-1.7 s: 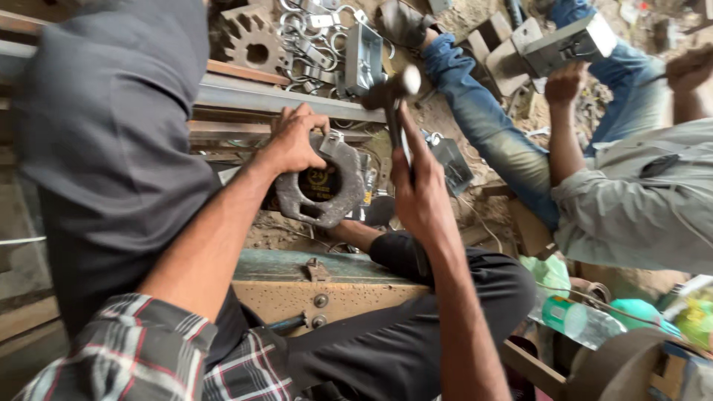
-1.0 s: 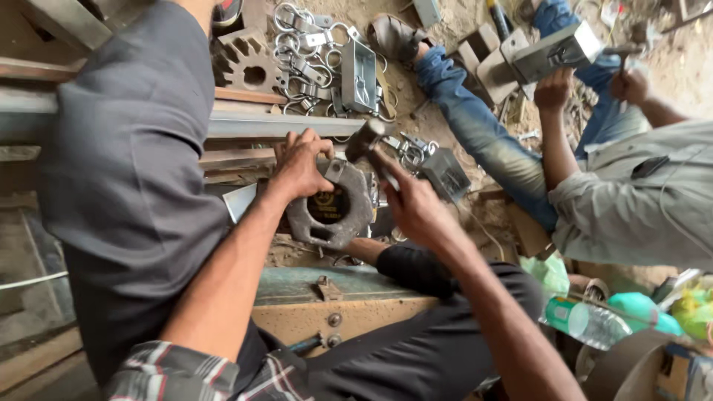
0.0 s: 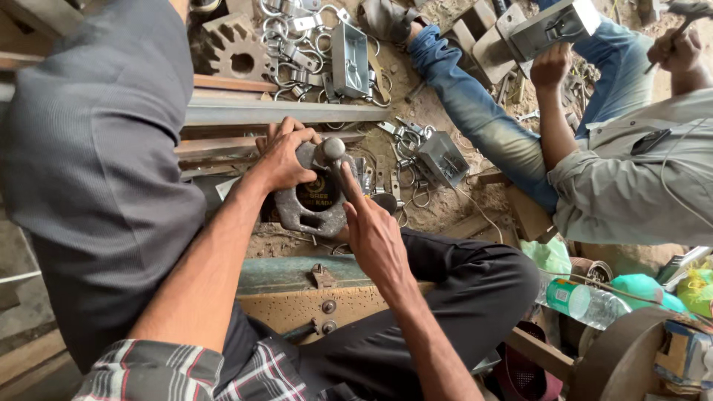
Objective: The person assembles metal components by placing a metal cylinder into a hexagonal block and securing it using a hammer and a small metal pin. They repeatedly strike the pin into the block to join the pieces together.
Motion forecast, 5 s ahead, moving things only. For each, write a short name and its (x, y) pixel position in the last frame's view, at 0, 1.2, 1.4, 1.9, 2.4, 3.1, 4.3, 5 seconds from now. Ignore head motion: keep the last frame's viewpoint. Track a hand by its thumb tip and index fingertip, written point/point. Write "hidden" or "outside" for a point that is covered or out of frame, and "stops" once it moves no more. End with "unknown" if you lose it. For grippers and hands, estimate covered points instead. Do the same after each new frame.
hammer: (335, 165) (399, 171) (399, 170) (383, 192) (397, 199) (342, 178) (352, 215) (352, 215)
small metal bracket with a hole: hidden (308, 158) (302, 153) (221, 58) (242, 73) hidden hidden hidden
small metal pin: hidden hidden hidden hidden hidden (312, 150) (317, 172) (326, 173)
left hand: (309, 180)/(316, 147) (303, 181)/(306, 147) (307, 165)/(311, 142) (215, 46)/(223, 55) (247, 65)/(265, 75) (312, 150)/(308, 147) (307, 171)/(315, 158) (348, 177)/(346, 168)
right hand: (348, 204)/(350, 162) (361, 210)/(378, 173) (354, 215)/(368, 176) (330, 227)/(368, 175) (336, 213)/(376, 179) (323, 217)/(341, 177) (345, 188)/(358, 167) (345, 190)/(343, 191)

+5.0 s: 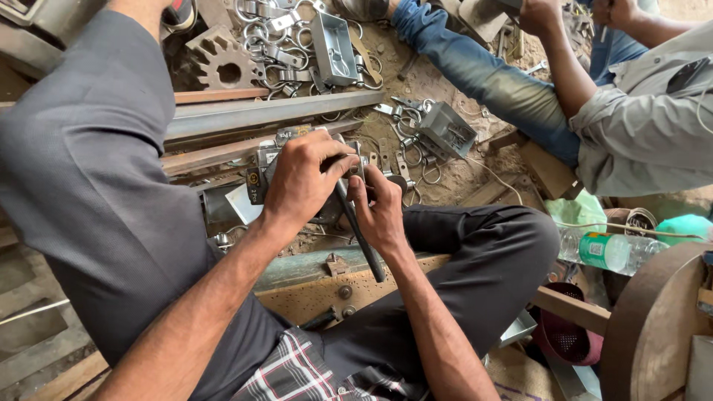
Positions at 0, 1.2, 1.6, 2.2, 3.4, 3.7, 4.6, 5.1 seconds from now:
hammer: (344, 198) (344, 198) (344, 198) (344, 198) (336, 181) (413, 150) (430, 134) (446, 128)
small metal bracket with a hole: hidden hidden (361, 164) (348, 149) (305, 147) (305, 149) (293, 152) (296, 152)
small metal pin: (331, 163) (344, 168) hidden hidden hidden hidden hidden hidden
left hand: (353, 163)/(350, 155) (359, 170)/(360, 155) (352, 176)/(365, 160) (346, 157)/(350, 145) (307, 152)/(298, 133) (306, 155)/(302, 135) (296, 148)/(298, 129) (302, 156)/(321, 147)
right hand: (353, 176)/(353, 178) (361, 165)/(350, 170) (376, 163)/(363, 164) (356, 172)/(379, 141) (353, 188)/(359, 174) (397, 174)/(397, 160) (405, 170)/(424, 139) (404, 165)/(428, 135)

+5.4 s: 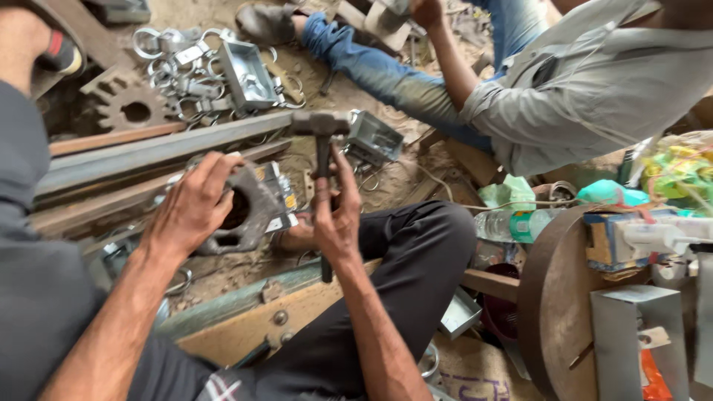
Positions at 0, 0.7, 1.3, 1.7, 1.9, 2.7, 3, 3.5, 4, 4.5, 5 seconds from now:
hammer: (322, 143) (300, 151) (284, 161) (230, 177) (214, 177) (219, 187) (221, 197) (231, 192) (230, 191) (230, 188) (216, 191)
small metal bracket with a hole: (218, 183) (223, 181) (229, 174) (226, 178) (229, 172) (228, 178) (215, 184) (215, 176) (206, 183) stops
left hand: (224, 197)/(235, 164) (219, 188)/(216, 161) (222, 192)/(212, 172) (223, 190)/(213, 173) (221, 191)/(211, 173) (218, 188)/(209, 177) (217, 191)/(208, 179) (209, 182)/(208, 181) (203, 185)/(195, 185) (187, 175)/(186, 176) (208, 187)/(189, 177)
right hand: (316, 182)/(331, 148) (299, 183)/(312, 149) (291, 193)/(298, 157) (272, 199)/(258, 167) (261, 202)/(241, 173) (262, 205)/(244, 174) (267, 211)/(246, 180) (272, 211)/(251, 180) (271, 211)/(253, 181) (273, 211)/(254, 180) (266, 211)/(247, 186)

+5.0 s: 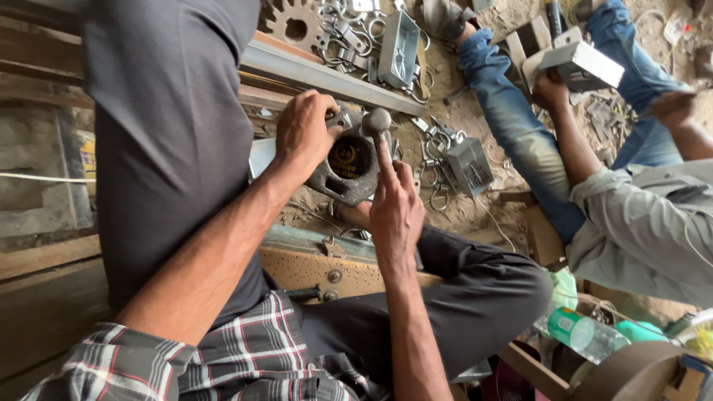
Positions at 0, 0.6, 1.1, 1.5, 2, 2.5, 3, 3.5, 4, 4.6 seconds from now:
hammer: (378, 134) (385, 133) (358, 119) (418, 129) (415, 152) (429, 150) (400, 131) (368, 117) (369, 121) (340, 115)
left hand: (337, 124)/(330, 107) (334, 115)/(330, 105) (301, 82)/(305, 67) (357, 138)/(362, 119) (444, 107)/(445, 97) (479, 108)/(491, 88) (334, 168)/(307, 113) (330, 170)/(309, 116) stops
right hand: (383, 174)/(387, 143) (387, 171)/(392, 135) (368, 165)/(372, 130) (407, 165)/(429, 136) (401, 177)/(420, 156) (414, 171)/(430, 151) (394, 174)/(411, 142) (366, 161)/(374, 129) (367, 161)/(372, 129) (351, 160)/(349, 119)

